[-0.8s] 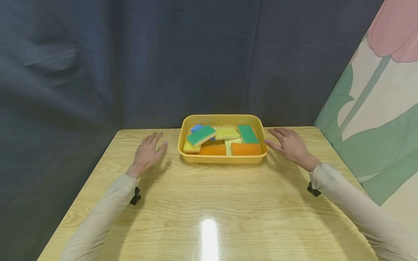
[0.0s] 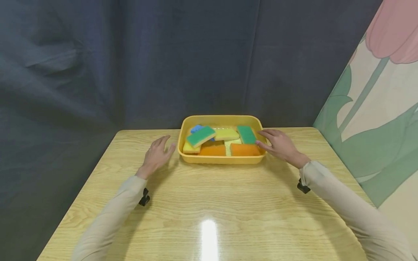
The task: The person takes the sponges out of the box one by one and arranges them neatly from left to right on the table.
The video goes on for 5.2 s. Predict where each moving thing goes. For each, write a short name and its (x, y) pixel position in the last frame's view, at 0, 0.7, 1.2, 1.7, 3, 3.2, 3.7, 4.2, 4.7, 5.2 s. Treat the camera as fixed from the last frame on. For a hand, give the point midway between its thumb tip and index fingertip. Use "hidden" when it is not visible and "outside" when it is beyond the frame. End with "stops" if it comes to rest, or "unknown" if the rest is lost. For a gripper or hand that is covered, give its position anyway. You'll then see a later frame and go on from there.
left hand: (176, 140) (179, 142) (180, 142) (184, 145) (186, 148) stops
right hand: (262, 138) (252, 141) (249, 145) (247, 147) (245, 149) (245, 149) (245, 145) (245, 146) (246, 143) (245, 139)

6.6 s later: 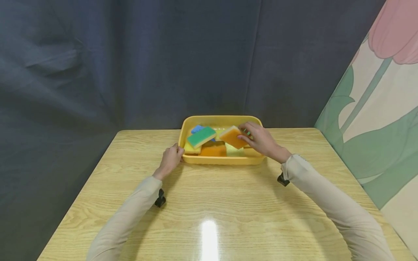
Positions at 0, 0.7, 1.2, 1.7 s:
orange-topped sponge: (234, 137) (228, 140) (223, 142) (220, 145)
right hand: (243, 134) (237, 135) (234, 137) (230, 137)

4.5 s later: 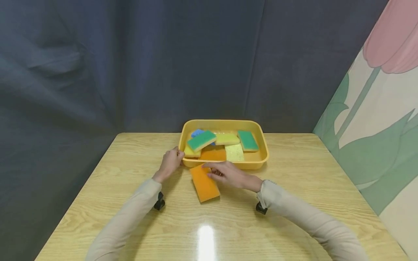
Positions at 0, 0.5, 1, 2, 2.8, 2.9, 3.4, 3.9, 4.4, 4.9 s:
right hand: (210, 172) (210, 176) (210, 181) (210, 181) (210, 180) (210, 179) (209, 175) (209, 163) (207, 154) (205, 146)

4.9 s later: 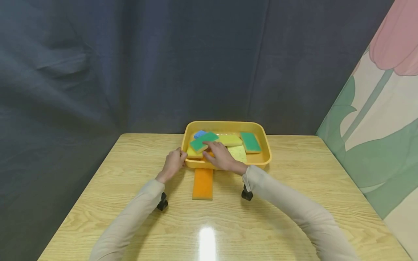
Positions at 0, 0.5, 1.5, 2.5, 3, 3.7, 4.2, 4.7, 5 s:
green-topped sponge: (204, 142) (205, 142) (208, 139) (211, 139) (211, 139) (213, 139) (213, 140) (216, 140) (218, 142)
right hand: (207, 148) (207, 148) (212, 143) (218, 143) (222, 135) (223, 135) (224, 134) (228, 133) (231, 134)

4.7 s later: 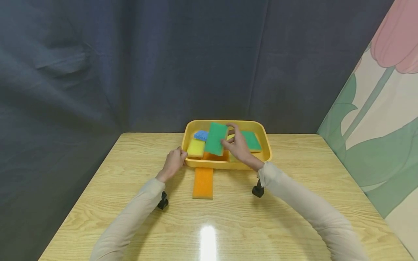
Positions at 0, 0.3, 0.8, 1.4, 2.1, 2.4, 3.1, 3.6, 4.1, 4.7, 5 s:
green-topped sponge: (216, 139) (219, 141) (220, 147) (224, 160) (226, 171) (226, 178) (226, 185) (224, 184) (222, 183) stops
right hand: (228, 132) (231, 134) (233, 139) (237, 151) (236, 165) (235, 171) (235, 180) (232, 183) (230, 185) stops

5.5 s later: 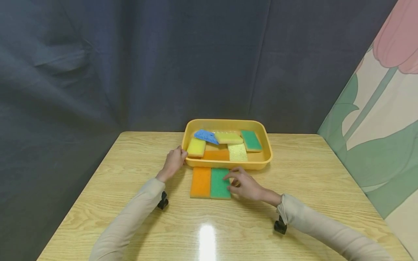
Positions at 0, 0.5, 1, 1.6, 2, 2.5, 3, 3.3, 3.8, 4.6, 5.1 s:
right hand: (230, 184) (233, 186) (233, 185) (235, 180) (235, 172) (235, 162) (229, 155) (227, 153) (228, 149) (224, 150) (224, 151)

